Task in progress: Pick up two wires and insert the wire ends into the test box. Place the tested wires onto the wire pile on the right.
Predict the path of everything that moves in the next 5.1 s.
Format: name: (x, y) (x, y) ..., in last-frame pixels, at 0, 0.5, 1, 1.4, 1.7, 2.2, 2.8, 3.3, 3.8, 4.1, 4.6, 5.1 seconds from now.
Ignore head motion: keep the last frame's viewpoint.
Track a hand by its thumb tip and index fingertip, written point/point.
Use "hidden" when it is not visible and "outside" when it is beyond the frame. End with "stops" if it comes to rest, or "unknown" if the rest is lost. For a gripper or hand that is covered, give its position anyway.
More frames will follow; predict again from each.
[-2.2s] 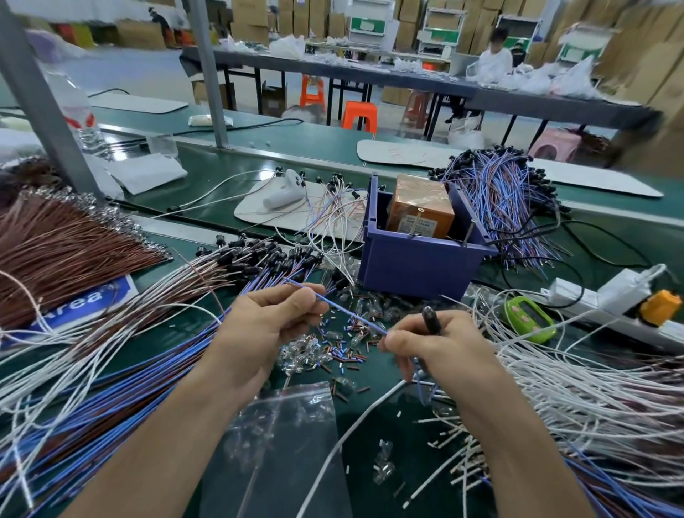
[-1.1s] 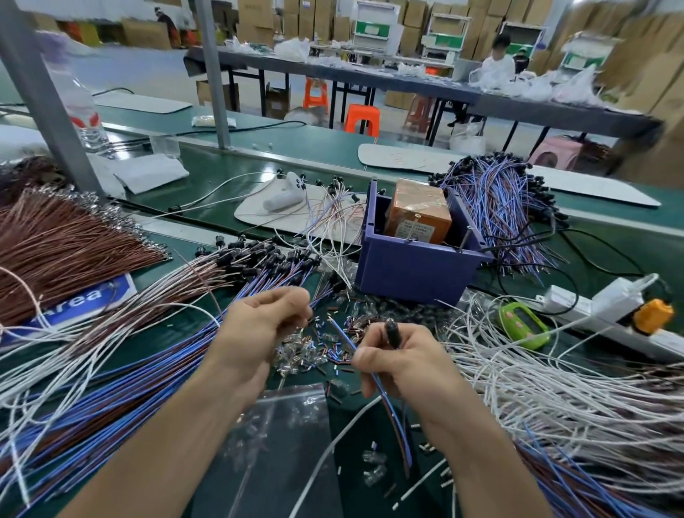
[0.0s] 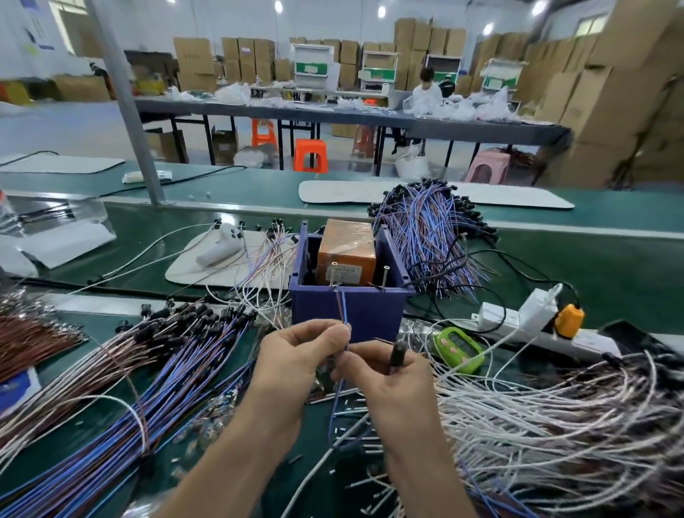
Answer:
blue and brown wire pair with black indicator lamp: (335, 411) (335, 414) (374, 376) (375, 376) (374, 380) (375, 380) (380, 388) (375, 409) (355, 442) (618, 515) outside hidden
left hand: (351, 332)/(351, 337) (345, 352)/(347, 354) (308, 303)/(317, 318) (322, 309)/(328, 328) (322, 311)/(329, 326) (329, 308)/(334, 318) (327, 311)/(334, 321) (365, 332)/(366, 333) (363, 338)/(356, 349) (436, 402)/(429, 415) outside/(520, 516) (516, 473)/(493, 490)
right hand: (333, 353)/(332, 354) (332, 355)/(330, 351) (397, 316)/(389, 329) (388, 320)/(381, 334) (388, 321)/(380, 335) (388, 320)/(382, 334) (390, 321)/(379, 332) (359, 340)/(365, 347) (475, 381)/(456, 376) outside outside (581, 493)/(579, 471)

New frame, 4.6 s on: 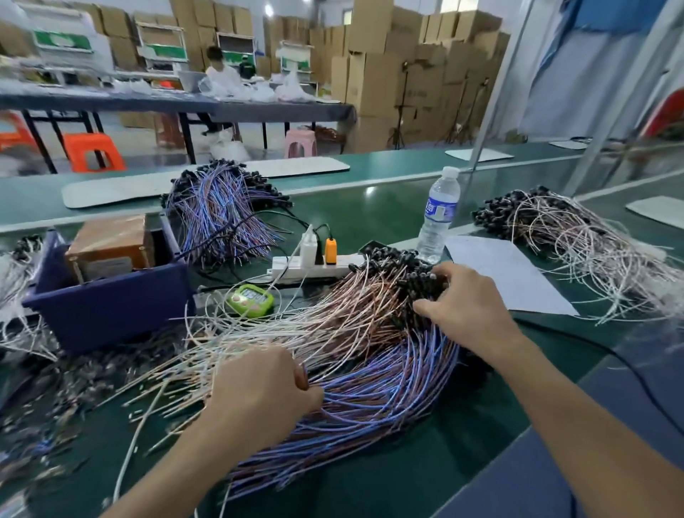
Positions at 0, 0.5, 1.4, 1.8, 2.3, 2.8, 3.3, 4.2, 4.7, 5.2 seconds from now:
blue and brown wire pair with black indicator lamp: hidden hidden hidden outside outside (51, 377) (44, 415) (51, 384) (101, 515) outside
left hand: (324, 382)/(295, 394) (279, 365)/(264, 385) outside outside outside (34, 408)/(26, 392) (22, 422)/(36, 395) outside (0, 426)/(11, 392) (32, 410)/(16, 392)
right hand: (412, 302)/(427, 278) (322, 357)/(316, 343) (22, 415)/outside (17, 390)/outside outside (85, 322)/(60, 335) (76, 352)/(71, 347) (114, 363)/(89, 378) (65, 384)/(42, 430) (36, 411)/(36, 439)

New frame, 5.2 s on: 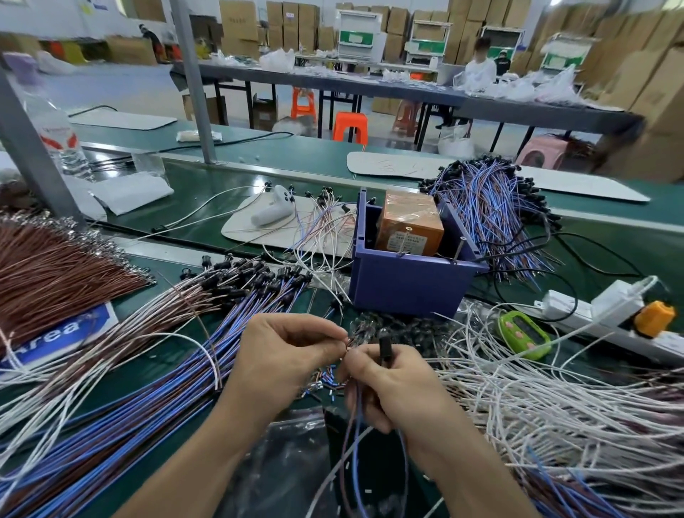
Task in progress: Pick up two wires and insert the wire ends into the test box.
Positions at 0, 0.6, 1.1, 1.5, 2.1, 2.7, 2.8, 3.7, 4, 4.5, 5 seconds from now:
blue and brown wire pair with black indicator lamp: (361, 497) (401, 505) (396, 504) (387, 507) (370, 488) (394, 377) (396, 374) (418, 361) (420, 361) (435, 395) (402, 416)
left hand: (343, 350)/(347, 333) (338, 352)/(337, 327) (341, 341)/(348, 323) (344, 343)/(348, 337) (365, 347)/(375, 344) (388, 263)/(401, 265) (395, 264)/(408, 265) (405, 282)/(416, 282) (407, 281)/(418, 283) (417, 282)/(425, 289) (425, 278)/(423, 292)
right hand: (345, 353)/(339, 378) (350, 360)/(352, 384) (360, 347)/(357, 368) (354, 366)/(352, 373) (357, 352)/(360, 361) (441, 311)/(435, 315) (442, 310)/(436, 313) (458, 301)/(457, 315) (449, 290)/(450, 301) (436, 303)/(439, 313) (470, 287)/(440, 308)

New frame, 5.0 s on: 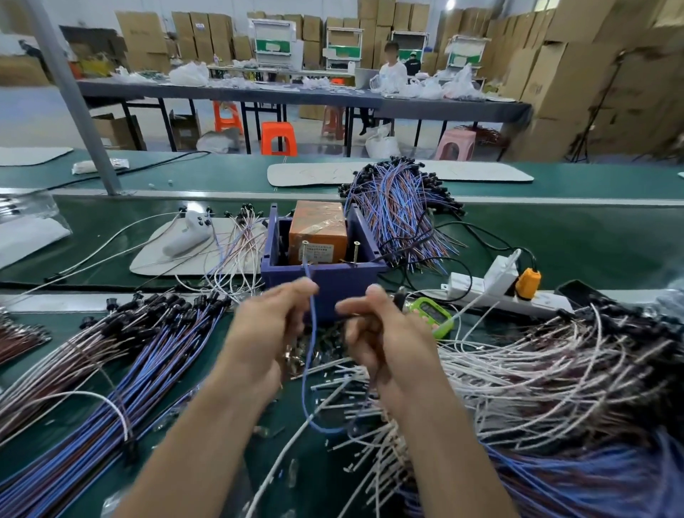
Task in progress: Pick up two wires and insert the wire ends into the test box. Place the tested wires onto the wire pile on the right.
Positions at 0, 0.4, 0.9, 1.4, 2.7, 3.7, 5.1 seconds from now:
blue and brown wire pair with black indicator lamp: (312, 422) (407, 346) outside hidden hidden hidden hidden
blue and brown wire pair with black indicator lamp: hidden hidden hidden hidden hidden (182, 340) (260, 367)
left hand: (321, 288)/(320, 301) (297, 301)/(296, 311) (482, 458)/(488, 469) (503, 465)/(501, 461) (169, 357)/(171, 333) (176, 346)/(175, 329) (263, 383)/(255, 362)
right hand: (364, 288)/(337, 314) (562, 303)/(522, 330) outside outside (232, 375)/(196, 342) (204, 303)/(211, 328) (254, 385)/(250, 392)

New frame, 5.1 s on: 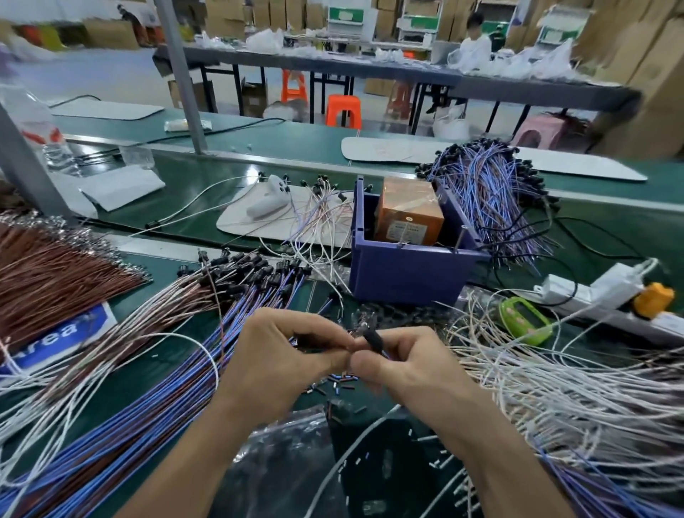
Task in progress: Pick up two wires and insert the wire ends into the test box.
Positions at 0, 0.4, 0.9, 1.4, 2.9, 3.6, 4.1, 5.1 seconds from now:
blue and brown wire pair with black indicator lamp: (358, 342) (357, 332) (417, 452) (426, 463) (375, 477) (355, 496) (353, 479) (406, 375)
left hand: (365, 359)/(356, 337) (305, 314)/(299, 294) (343, 363)/(343, 349) (319, 329)/(317, 310) (319, 307)/(324, 305) (324, 312)/(325, 309) (347, 330)/(351, 331) (381, 257)/(392, 263)
right hand: (350, 359)/(342, 365) (383, 347)/(384, 362) (340, 360)/(335, 387) (364, 337)/(358, 358) (339, 360)/(343, 371) (333, 349)/(320, 387) (338, 340)/(341, 373) (460, 281)/(439, 285)

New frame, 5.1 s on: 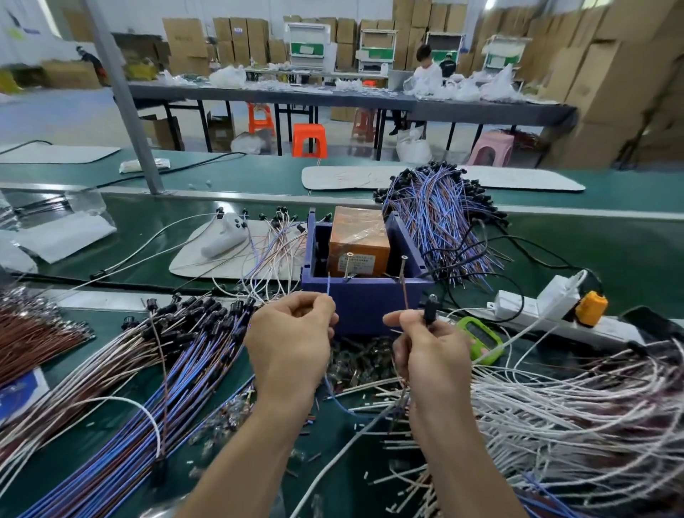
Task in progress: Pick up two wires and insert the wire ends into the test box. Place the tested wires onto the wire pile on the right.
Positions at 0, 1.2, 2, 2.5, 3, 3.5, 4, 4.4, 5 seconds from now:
blue and brown wire pair with black indicator lamp: (358, 414) (369, 411) (371, 407) (372, 405) (374, 407) (372, 444) (532, 463) outside hidden
left hand: (326, 293)/(336, 300) (335, 296)/(345, 297) (339, 291)/(346, 303) (343, 293)/(351, 301) (344, 291)/(351, 292) (395, 303)/(394, 315) (455, 384)/(452, 394) (598, 513)/outside (593, 509)/outside
right hand: (406, 310)/(384, 316) (420, 307)/(398, 312) (425, 311)/(402, 318) (424, 303)/(401, 311) (421, 311)/(401, 318) (402, 326)/(389, 355) outside/(668, 451) outside outside

